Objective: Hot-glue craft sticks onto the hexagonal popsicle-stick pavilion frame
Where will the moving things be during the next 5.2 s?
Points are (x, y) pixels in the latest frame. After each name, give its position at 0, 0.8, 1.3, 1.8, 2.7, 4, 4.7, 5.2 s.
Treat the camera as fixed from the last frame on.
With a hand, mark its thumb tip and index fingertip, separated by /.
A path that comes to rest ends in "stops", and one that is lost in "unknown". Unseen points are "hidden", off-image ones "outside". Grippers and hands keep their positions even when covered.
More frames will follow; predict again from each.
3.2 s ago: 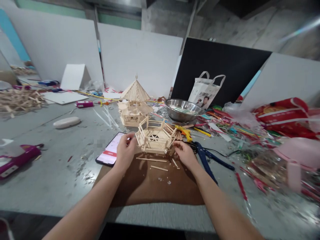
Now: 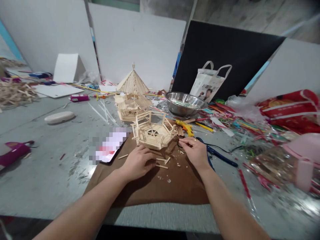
wooden railing stick: hidden hidden (188, 147) (188, 147) (188, 154) (149, 128) stops
long wooden stick: (159, 159) (159, 159) (157, 159) (157, 158) (147, 157) stops
left hand: (155, 163)/(157, 162) (155, 159)/(153, 161) (155, 162)/(154, 164) (155, 162)/(153, 164) (147, 154)/(148, 156) (140, 131)/(141, 127) stops
right hand: (181, 142)/(178, 141) (176, 144)/(174, 143) (161, 165)/(160, 164) (161, 165)/(162, 166) (197, 158)/(197, 161) (158, 134)/(160, 135) stops

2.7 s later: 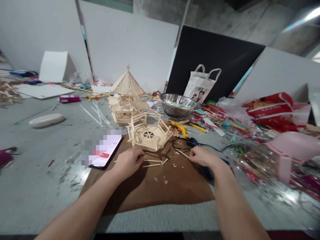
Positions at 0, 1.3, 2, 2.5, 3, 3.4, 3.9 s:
wooden railing stick: (183, 154) (145, 130) stops
left hand: (143, 157)/(144, 158) (136, 133)/(137, 128) (134, 134)/(137, 130) (134, 134)/(137, 130) (134, 134)/(137, 131) (134, 134)/(136, 130) (134, 133)/(137, 128)
right hand: (192, 158)/(192, 161) (154, 136)/(156, 137) stops

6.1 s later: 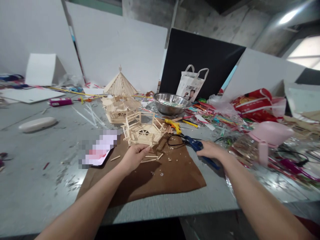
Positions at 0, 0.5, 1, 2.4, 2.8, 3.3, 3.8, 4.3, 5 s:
blue-handled cutting pliers: (200, 148) (183, 143) (161, 151) (161, 153) (161, 153) (161, 154) (161, 152) (162, 156) (161, 152)
wooden railing stick: (150, 147) (150, 146) (150, 150) (151, 153) (151, 153) (150, 153) (151, 154) (152, 154) hidden
left hand: (151, 148)/(152, 153) (151, 147)/(152, 152) (153, 150)/(157, 153) (155, 154)/(160, 156) (154, 154)/(159, 156) (154, 154)/(157, 159) (151, 153)/(154, 157) (156, 156)/(160, 160) (152, 153)/(154, 156)
right hand: (198, 152)/(198, 147) (186, 154)/(183, 141) (169, 159)/(163, 146) (165, 161)/(162, 148) (166, 161)/(162, 149) (165, 162)/(163, 151) (168, 161)/(163, 149) stops

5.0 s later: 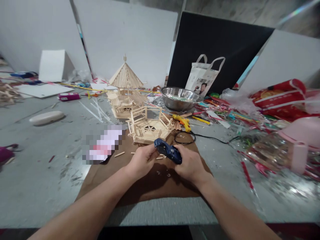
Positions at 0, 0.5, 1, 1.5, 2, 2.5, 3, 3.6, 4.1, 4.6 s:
blue-handled cutting pliers: (169, 151) (169, 153) (168, 156) (168, 158) (168, 152) (168, 152) (183, 139) (201, 138) (202, 143) (202, 143)
wooden railing stick: hidden hidden (157, 156) (157, 158) (157, 154) (157, 150) (158, 146) (151, 143) (149, 132) (147, 128)
left hand: (158, 152)/(160, 155) (162, 155)/(165, 160) (164, 157)/(158, 168) (162, 161)/(155, 168) (161, 153)/(164, 156) (161, 153)/(166, 154) (160, 148)/(158, 155) (155, 141)/(152, 145) (144, 128)/(144, 130) (143, 129)/(141, 137)
right hand: (175, 160)/(172, 149) (170, 164)/(170, 148) (170, 164)/(169, 150) (168, 167)/(169, 154) (175, 161)/(172, 152) (176, 161)/(173, 152) (183, 146)/(186, 140) (196, 141)/(210, 140) (162, 134)/(161, 128) (156, 128)/(155, 129)

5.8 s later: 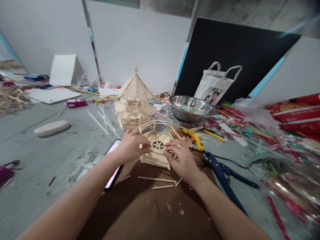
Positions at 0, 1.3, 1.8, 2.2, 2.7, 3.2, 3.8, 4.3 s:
blue-handled cutting pliers: (218, 171) (218, 171) (218, 171) (218, 171) (218, 171) (222, 174) (222, 172) (187, 182)
wooden railing stick: (158, 151) (160, 152) (159, 151) (159, 152) (164, 155) (177, 164) (174, 168) (173, 178)
left hand: (151, 150)/(150, 148) (151, 149)/(150, 149) (151, 148)/(149, 149) (151, 149)/(150, 148) (162, 156)/(161, 156) (179, 167)/(180, 171) (173, 171)/(174, 174) (174, 181)/(175, 187)
right hand: (166, 153)/(165, 153) (168, 156)/(169, 154) (168, 156)/(168, 155) (167, 157)/(168, 153) (170, 156)/(168, 155) (217, 182)/(224, 167) (223, 182)/(218, 162) (187, 189)/(186, 173)

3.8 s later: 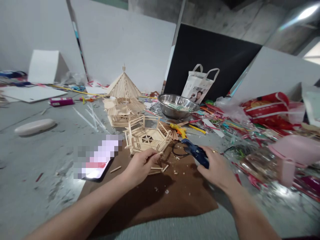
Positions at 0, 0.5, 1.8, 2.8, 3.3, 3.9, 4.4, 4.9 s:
blue-handled cutting pliers: (198, 154) (169, 164) (168, 166) (172, 161) (168, 166) stops
wooden railing stick: (159, 154) (159, 162) (158, 166) (161, 162) (157, 165) hidden hidden hidden
left hand: (159, 155)/(159, 160) (159, 164)/(161, 169) (161, 167)/(166, 171) (160, 164)/(162, 167) (159, 166)/(160, 170) (160, 167)/(162, 170) (161, 167)/(162, 173) (160, 166)/(161, 173)
right hand: (201, 163)/(197, 148) (171, 172)/(170, 158) (171, 173)/(170, 163) (178, 170)/(174, 157) (168, 173)/(170, 161) (168, 173)/(170, 163) stops

